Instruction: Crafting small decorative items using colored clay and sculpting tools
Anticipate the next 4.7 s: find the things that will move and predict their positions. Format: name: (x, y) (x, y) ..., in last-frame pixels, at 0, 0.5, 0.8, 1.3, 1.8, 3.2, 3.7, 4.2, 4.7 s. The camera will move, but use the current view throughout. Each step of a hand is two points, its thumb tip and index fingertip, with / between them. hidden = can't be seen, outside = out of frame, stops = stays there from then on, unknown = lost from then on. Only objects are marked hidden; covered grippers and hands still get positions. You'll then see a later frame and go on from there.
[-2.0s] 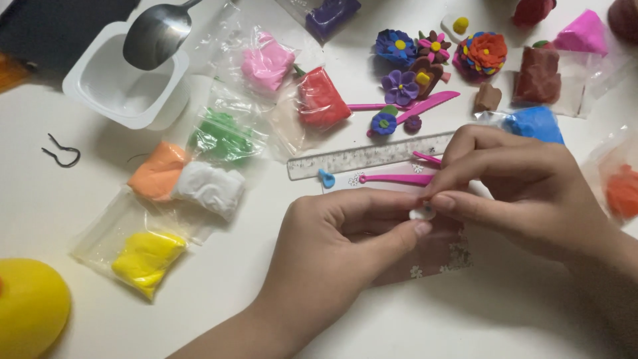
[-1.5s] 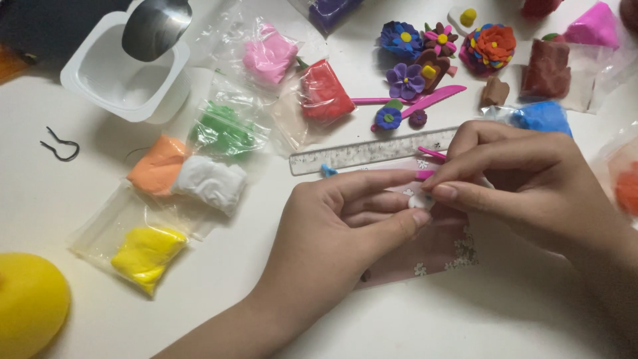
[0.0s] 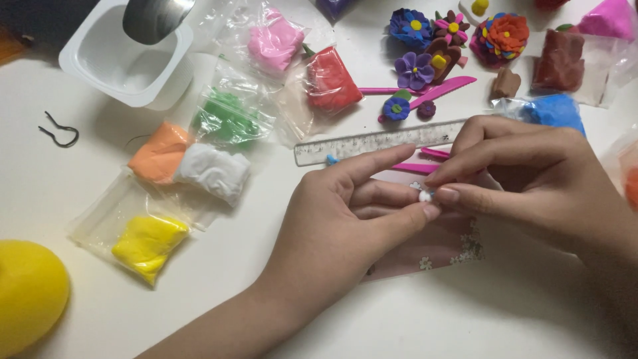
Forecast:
left hand: (431, 207)/(415, 149) (433, 213)/(419, 148) (430, 210)/(418, 150) (422, 211)/(430, 150) (420, 211)/(426, 157) (419, 207)/(438, 185) (415, 209)/(420, 205) (438, 208)/(453, 192) (438, 207)/(457, 201)
right hand: (442, 196)/(428, 179) (446, 189)/(430, 174) (464, 165)/(450, 160) (444, 196)/(442, 188) (447, 192)/(447, 186) (443, 195)/(433, 193) (471, 145)/(465, 137) (468, 196)/(461, 185) (447, 198)/(446, 187)

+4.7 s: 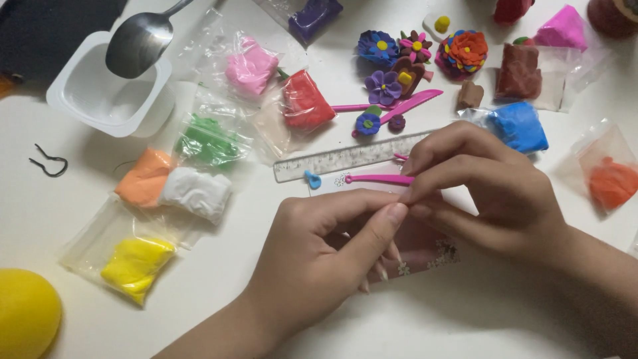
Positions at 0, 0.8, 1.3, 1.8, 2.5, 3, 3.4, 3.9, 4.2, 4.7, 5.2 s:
left hand: (399, 216)/(418, 209) (399, 223)/(412, 216) (400, 220)/(419, 222) (402, 209)/(406, 211) (396, 223)/(394, 221) (398, 214)/(401, 205) (386, 224)/(387, 221) (397, 224)/(391, 218) (381, 208)/(390, 209) (312, 141)/(320, 135) (288, 184)/(290, 187)
right hand: (412, 206)/(411, 196) (416, 209)/(406, 200) (411, 216)/(408, 202) (422, 208)/(409, 197) (426, 203)/(420, 193) (420, 206)/(411, 196) (446, 188)/(444, 180) (430, 182)/(425, 180) (452, 182)/(444, 184) (437, 161)/(435, 157) (423, 165)/(426, 157)

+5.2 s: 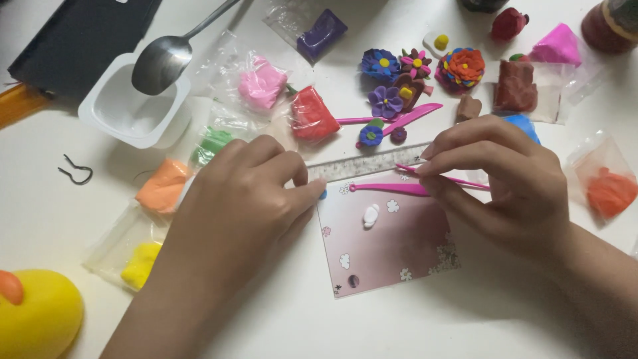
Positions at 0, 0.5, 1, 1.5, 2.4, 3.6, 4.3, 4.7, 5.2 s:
small white clay piece with blue dots: (371, 215) (371, 215) (371, 215) (371, 215) (371, 215) hidden hidden (384, 210) (384, 202)
left hand: (296, 194)/(298, 196) (304, 196)/(312, 190) (327, 193)/(334, 189) (322, 187)/(339, 177) (340, 193)/(333, 187) (382, 222)/(369, 220) (386, 217)/(400, 190) (383, 206)/(397, 187) (388, 212)/(398, 188)
right hand: (423, 176)/(426, 169) (433, 173)/(437, 170) (417, 189)/(429, 181) (422, 186)/(428, 179) (412, 201)/(430, 192) (414, 197)/(417, 196) (423, 193)/(432, 186) (421, 191)/(430, 182) (417, 203)/(425, 194)

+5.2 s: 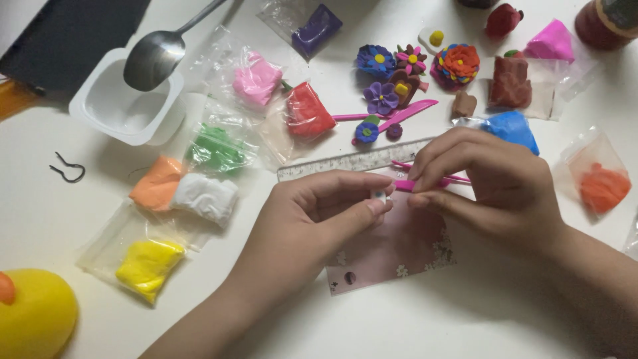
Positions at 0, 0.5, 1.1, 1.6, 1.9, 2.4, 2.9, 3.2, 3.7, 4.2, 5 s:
small white clay piece with blue dots: (380, 197) (388, 204) (398, 199) (399, 203) (400, 203) (401, 203) (387, 192) (384, 189) (388, 194) stops
left hand: (383, 208)/(394, 184) (392, 222)/(400, 171) (391, 227)/(406, 173) (393, 228)/(407, 179) (391, 229)/(408, 181) (393, 227)/(406, 180) (388, 213)/(393, 171) (386, 212)/(388, 170) (389, 215)/(396, 175) (392, 219)/(393, 175) (388, 221)/(392, 180)
right hand: (412, 199)/(420, 190) (408, 218)/(422, 199) (409, 219)/(397, 179) (410, 217)/(400, 186) (408, 215)/(399, 187) (410, 221)/(398, 185) (409, 194)/(399, 185) (407, 199)/(398, 192) (405, 198)/(403, 187) (408, 192)/(405, 189) (409, 199)/(404, 192)

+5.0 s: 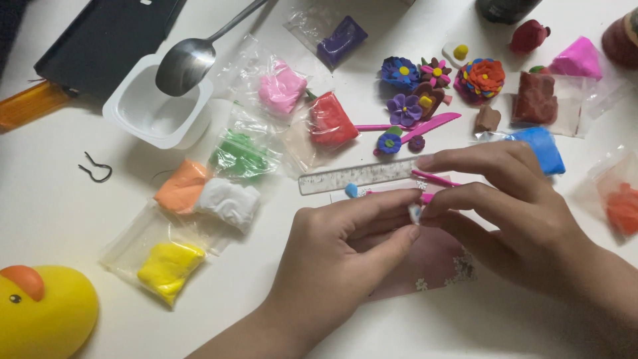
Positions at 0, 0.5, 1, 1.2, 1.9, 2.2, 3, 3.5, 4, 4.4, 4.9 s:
left hand: (413, 235)/(418, 194) (415, 236)/(420, 194) (417, 238)/(420, 196) (415, 236)/(419, 195) (416, 236)/(420, 195) (415, 237)/(421, 196) (415, 237)/(421, 196) (416, 235)/(424, 196) (414, 234)/(425, 200) (418, 237)/(431, 203) (408, 236)/(396, 199)
right hand: (433, 214)/(428, 207) (434, 212)/(431, 208) (437, 215)/(429, 206) (436, 215)/(427, 207) (434, 215)/(430, 207) (433, 213)/(431, 209) (430, 215)/(429, 210) (440, 209)/(435, 199) (434, 220)/(435, 191) (438, 223)/(434, 191) (449, 184)/(438, 164)

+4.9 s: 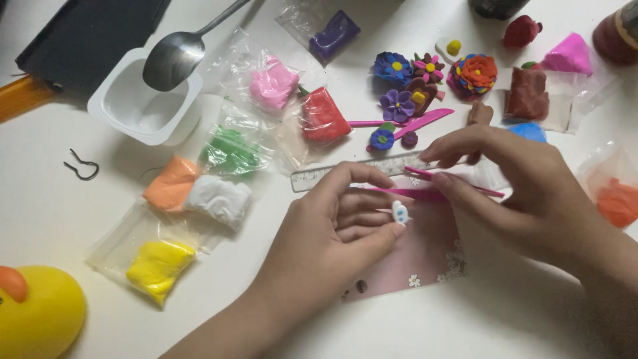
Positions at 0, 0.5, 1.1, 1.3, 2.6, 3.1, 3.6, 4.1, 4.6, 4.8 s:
small white clay piece with blue dots: (400, 212) (388, 215) (389, 224) (389, 227) stops
thin pink sculpting stick: (457, 182) (457, 182) (428, 167) (445, 152) (447, 203) (445, 203) (443, 206) (442, 208) (442, 207) (456, 198)
left hand: (401, 231)/(389, 193) (398, 232)/(399, 206) (392, 242)/(413, 221) (389, 245)/(395, 206) (382, 238)/(386, 228) stops
right hand: (442, 178)/(431, 158) (431, 179)/(431, 168) (437, 176)/(444, 173) (464, 159)/(455, 150) (443, 201)/(437, 202) (443, 200)/(437, 200) (437, 206)/(435, 201) (438, 206)/(431, 204) (438, 207)/(435, 202) (452, 194)/(447, 194)

